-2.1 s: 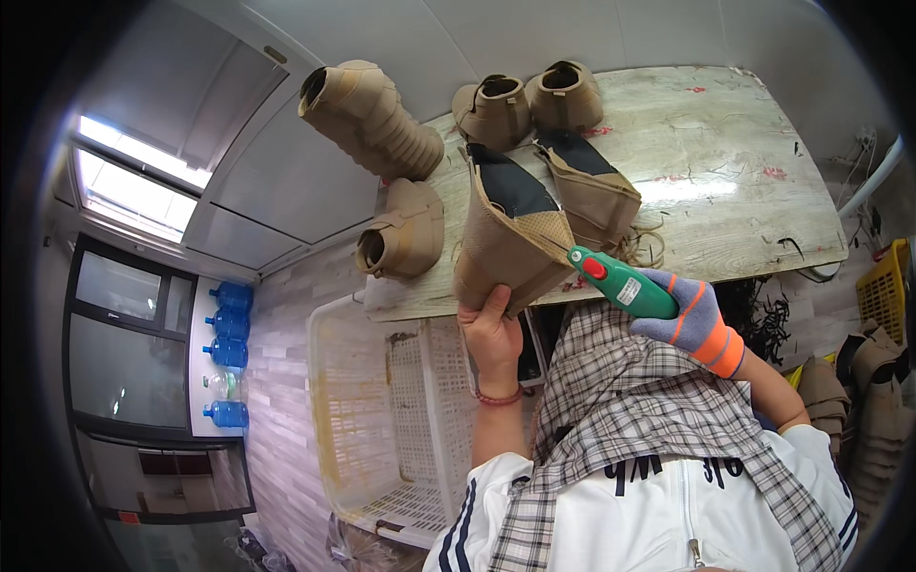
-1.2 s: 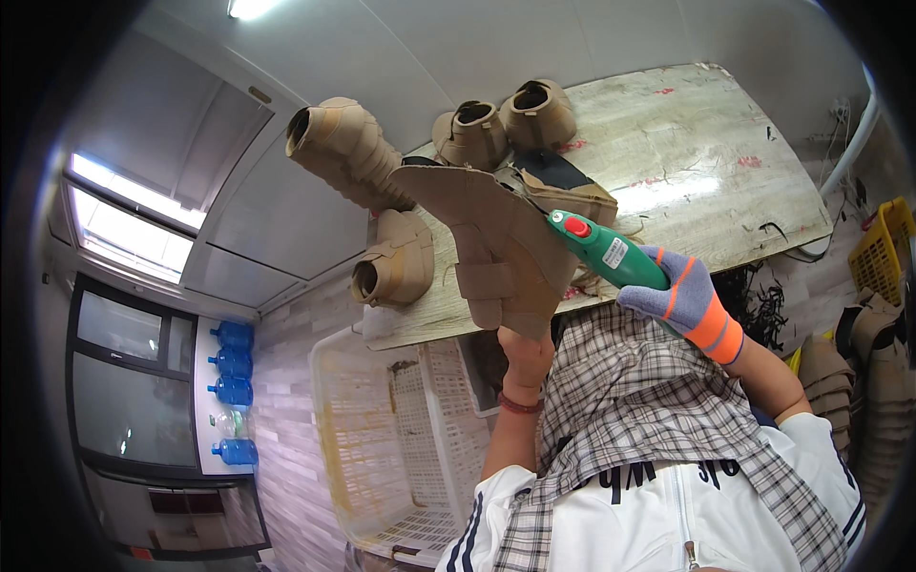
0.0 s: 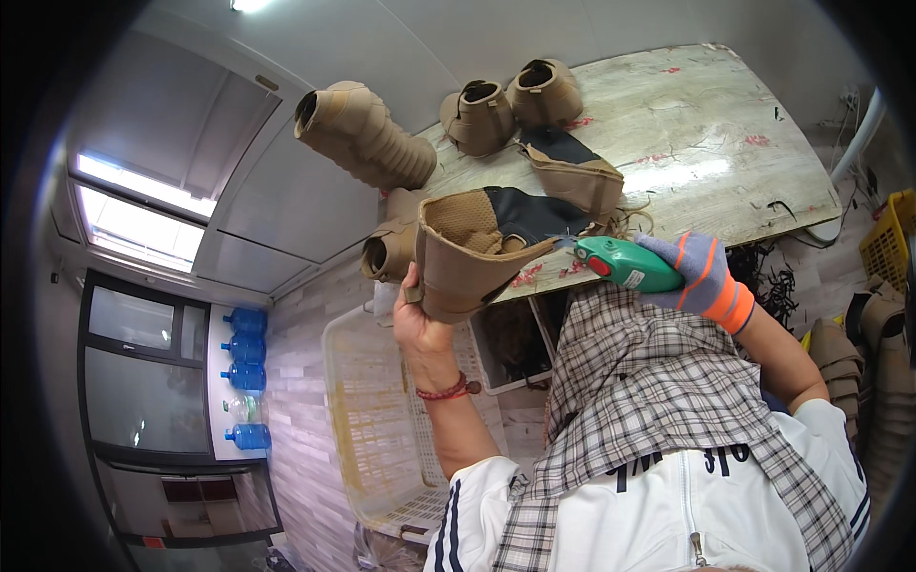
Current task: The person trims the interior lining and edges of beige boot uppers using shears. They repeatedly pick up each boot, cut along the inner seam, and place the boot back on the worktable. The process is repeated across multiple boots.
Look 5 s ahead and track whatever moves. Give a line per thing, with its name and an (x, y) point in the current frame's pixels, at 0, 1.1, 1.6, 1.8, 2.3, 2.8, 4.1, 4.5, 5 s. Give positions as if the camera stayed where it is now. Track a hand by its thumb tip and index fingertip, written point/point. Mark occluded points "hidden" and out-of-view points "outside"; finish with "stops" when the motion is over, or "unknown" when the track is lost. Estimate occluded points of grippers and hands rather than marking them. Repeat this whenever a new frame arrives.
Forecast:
green electric shears: (627, 265) (670, 234) (692, 208) (678, 208) (652, 240) (644, 231) (665, 247) (656, 255) (634, 257)
beige boot upper: (479, 250) (428, 88) (478, 94) stops
beige boot upper: (575, 174) (575, 174) (575, 174) (573, 176) (551, 198) (563, 195) (527, 219) (530, 215) (535, 209)
left hand: (406, 267)/(417, 246) (452, 119)/(438, 120) (539, 230)/(542, 238) (568, 208)/(572, 205) (532, 240)/(528, 224) (564, 244)/(552, 228) (451, 236)/(469, 218) unknown
right hand: (644, 296)/(641, 237) (672, 281)/(678, 228) (688, 245)/(701, 213) (674, 242)/(687, 213) (653, 280)/(664, 232) (646, 273)/(656, 232) (677, 276)/(679, 226) (671, 287)/(669, 231) (644, 296)/(643, 232)

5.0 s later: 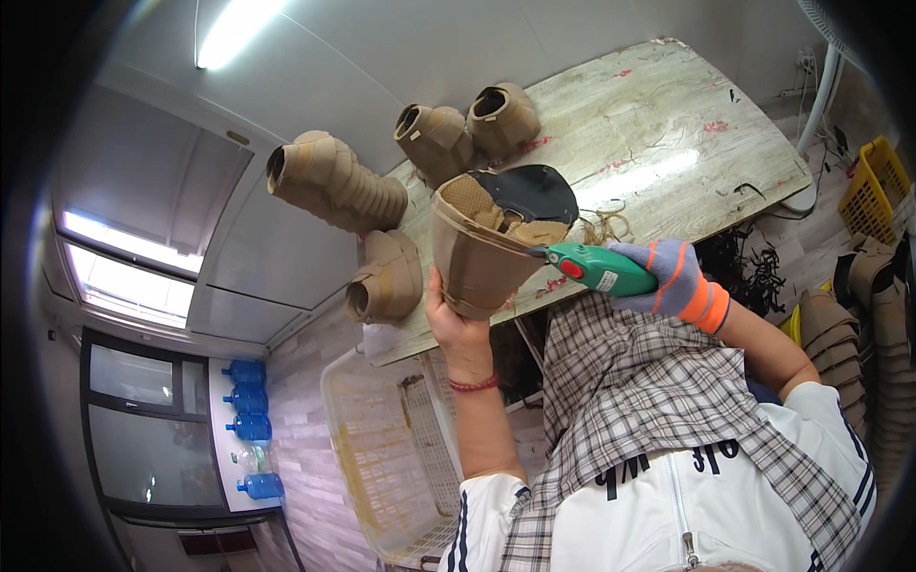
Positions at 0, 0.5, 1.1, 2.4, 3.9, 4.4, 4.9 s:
green electric shears: (601, 270) (629, 222) (649, 207) (627, 198) (633, 256) (614, 268) (630, 268)
beige boot upper: (494, 240) (453, 196) (393, 98) (429, 121) stops
beige boot upper: (306, 169) (306, 169) (306, 169) (363, 94) (500, 238) (506, 234) (510, 228)
left hand: (430, 270)/(450, 246) (451, 241)/(431, 215) (383, 109)/(375, 112) (361, 99)/(355, 94) (439, 256)/(444, 239) (443, 252)/(450, 236) (434, 253)/(444, 235)
right hand: (618, 306)/(606, 244) (633, 265)/(637, 217) (653, 248)/(658, 208) (633, 234)/(638, 197) (649, 288)/(644, 232) (631, 305)/(622, 245) (655, 301)/(638, 241)

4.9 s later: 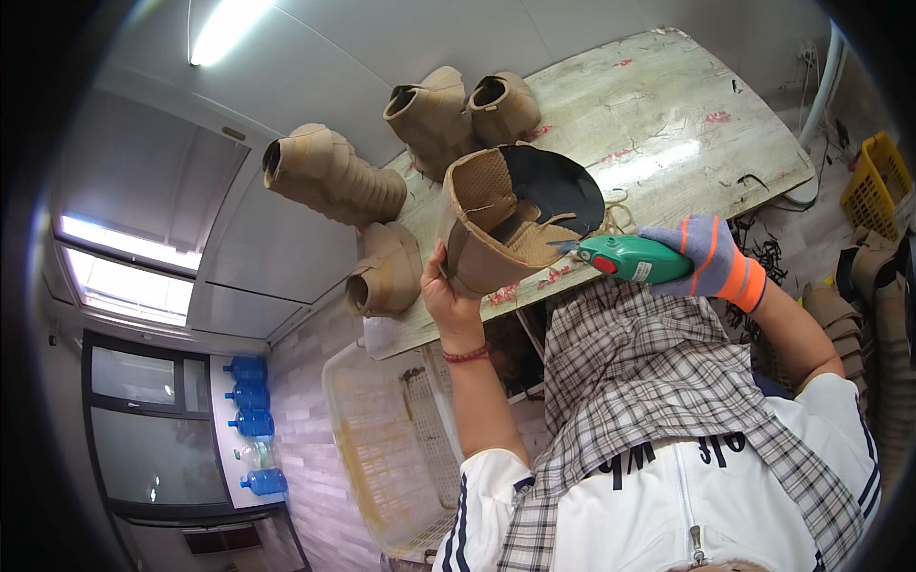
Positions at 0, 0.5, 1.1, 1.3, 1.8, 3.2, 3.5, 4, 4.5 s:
green electric shears: (633, 260) (624, 276) (615, 236) (618, 218) (625, 190) (701, 153) stops
beige boot upper: (508, 219) (517, 214) (513, 201) (515, 191) (534, 187) (460, 239) stops
beige boot upper with chevron badge: (502, 109) (502, 109) (502, 109) (502, 109) (502, 109) (508, 78) (519, 78) (531, 110) (531, 110)
red-handled scissors: hidden hidden hidden hidden hidden (478, 108) (478, 108) (502, 145) (531, 168)
left hand: (431, 246)/(440, 228) (448, 242)/(461, 220) (507, 249)/(494, 218) (533, 247)/(520, 223) (560, 262)/(561, 246) (433, 115)/(393, 91) (413, 132)/(373, 113) (409, 122)/(388, 95) (539, 298)/(508, 276)
right hand: (658, 294)/(640, 232) (644, 313)/(630, 253) (626, 283)/(625, 228) (627, 263)/(629, 217) (630, 223)/(632, 203) (512, 144)/(503, 127) (517, 151)/(503, 128) (528, 171)/(528, 170) (567, 170)/(552, 158)

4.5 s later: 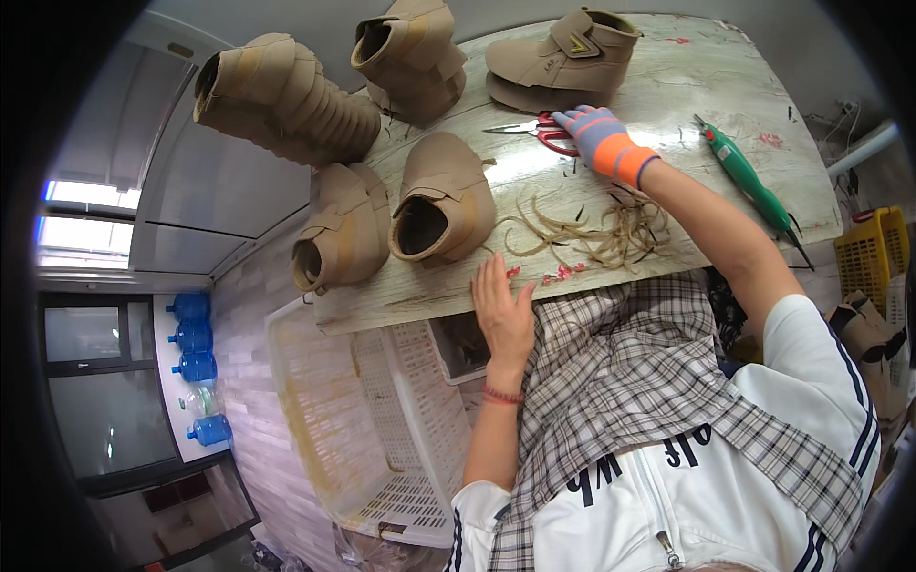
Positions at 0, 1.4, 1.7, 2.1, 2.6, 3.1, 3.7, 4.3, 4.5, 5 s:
beige boot upper: (442, 200) (442, 200) (442, 200) (442, 200) (356, 201) (567, 346) (569, 336) (563, 340) (560, 339) (569, 334)
red-handled scissors: (541, 130) (724, 191) (725, 204) (747, 220) (726, 218) (639, 306) (621, 305) (612, 306) (614, 301) (618, 300)
bunch of beige fabric trimmings: (601, 233) (517, 288) (451, 318) hidden hidden hidden hidden hidden hidden hidden
left hand: (529, 281)/(499, 253) (521, 281)/(514, 289) (450, 315)/(437, 313) (405, 278)/(389, 268) (325, 217)/(320, 204) (474, 360)/(508, 366) (514, 323)/(510, 300) stops
right hand: (577, 139)/(563, 122) (719, 213)/(711, 187) (716, 222)/(706, 195) (727, 229)/(724, 211) (711, 225)/(704, 214) (657, 309)/(652, 282) (644, 310)/(639, 281) (635, 311)/(629, 285) (640, 301)/(636, 278) (639, 303)/(633, 278)

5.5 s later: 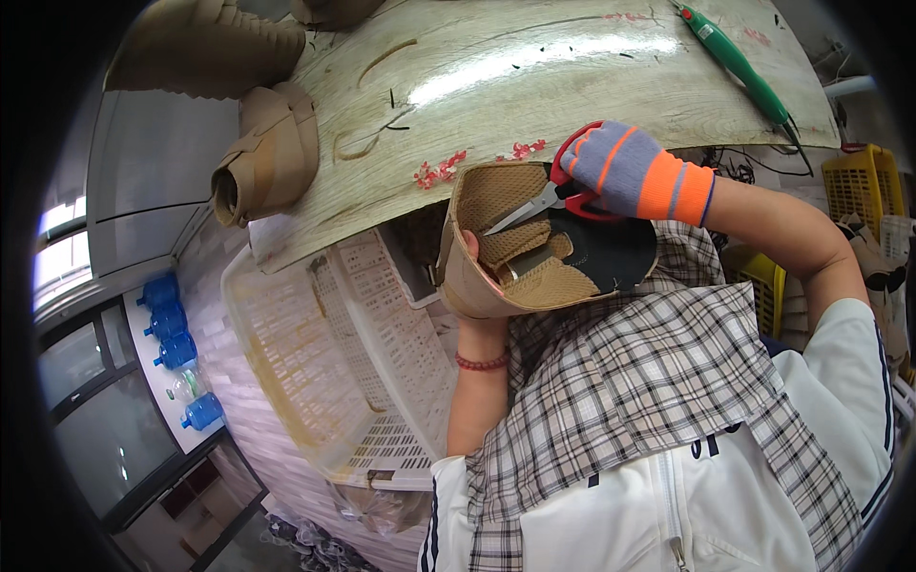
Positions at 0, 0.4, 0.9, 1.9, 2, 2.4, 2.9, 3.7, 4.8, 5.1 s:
beige boot upper: (537, 240) (533, 239) (531, 256) (527, 265) (527, 264) (526, 265) (542, 276) (538, 272) (531, 263) (531, 262)
red-handled scissors: (550, 197) (547, 197) (606, 252) (572, 265) (562, 266) (562, 267) (608, 253) (577, 272) (587, 244) (568, 237)
left hand: (466, 234)/(465, 204) (463, 228)/(464, 200) (490, 301)/(495, 290) (496, 303)/(499, 291) (496, 306)/(496, 292) (496, 311)/(496, 295) (509, 315)/(505, 294) (511, 312)/(510, 291) (462, 278)/(463, 255) (459, 263)/(464, 240)
right hand: (588, 194)/(568, 172) (586, 192)/(567, 171) (630, 258)/(621, 230) (597, 267)/(587, 244) (593, 266)/(586, 246) (592, 264)/(592, 244) (630, 288)/(621, 227) (602, 321)/(622, 260) (583, 250)/(640, 270) (555, 247)/(614, 268)

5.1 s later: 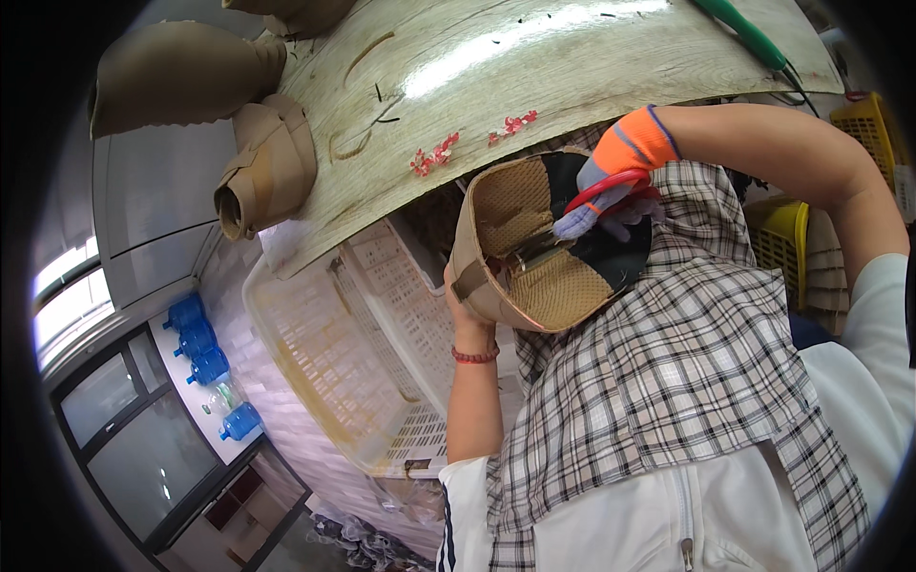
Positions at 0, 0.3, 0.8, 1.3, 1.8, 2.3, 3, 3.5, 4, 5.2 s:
beige boot upper: (544, 242) (540, 245) (537, 241) (532, 227) (538, 224) (535, 208) (396, 51) (456, 28) stops
beige boot upper: (266, 167) (266, 167) (266, 167) (266, 167) (266, 167) (266, 167) (266, 167) (265, 167) (179, 279) (510, 230)
red-handled scissors: (575, 214) (556, 223) (581, 230) (592, 210) (604, 216) (588, 172) (611, 122) (617, 132) (625, 106) (581, 171)
left hand: (466, 252)/(469, 227) (458, 249)/(472, 225) (466, 246)/(469, 224) (480, 214)/(483, 188) (484, 217)/(483, 190) (483, 211)/(481, 184) (360, 78)/(376, 48) (229, 211)/(222, 176) (166, 314)/(153, 299) (447, 251)/(445, 223)
right hand: (562, 228)/(630, 242) (539, 242)/(617, 237) (577, 254)/(635, 245) (589, 176)/(640, 248) (611, 237)/(639, 216) (610, 184)/(607, 154) (622, 140)/(626, 121) (624, 144)/(632, 126) (631, 136)/(633, 108) (608, 175)/(596, 154)

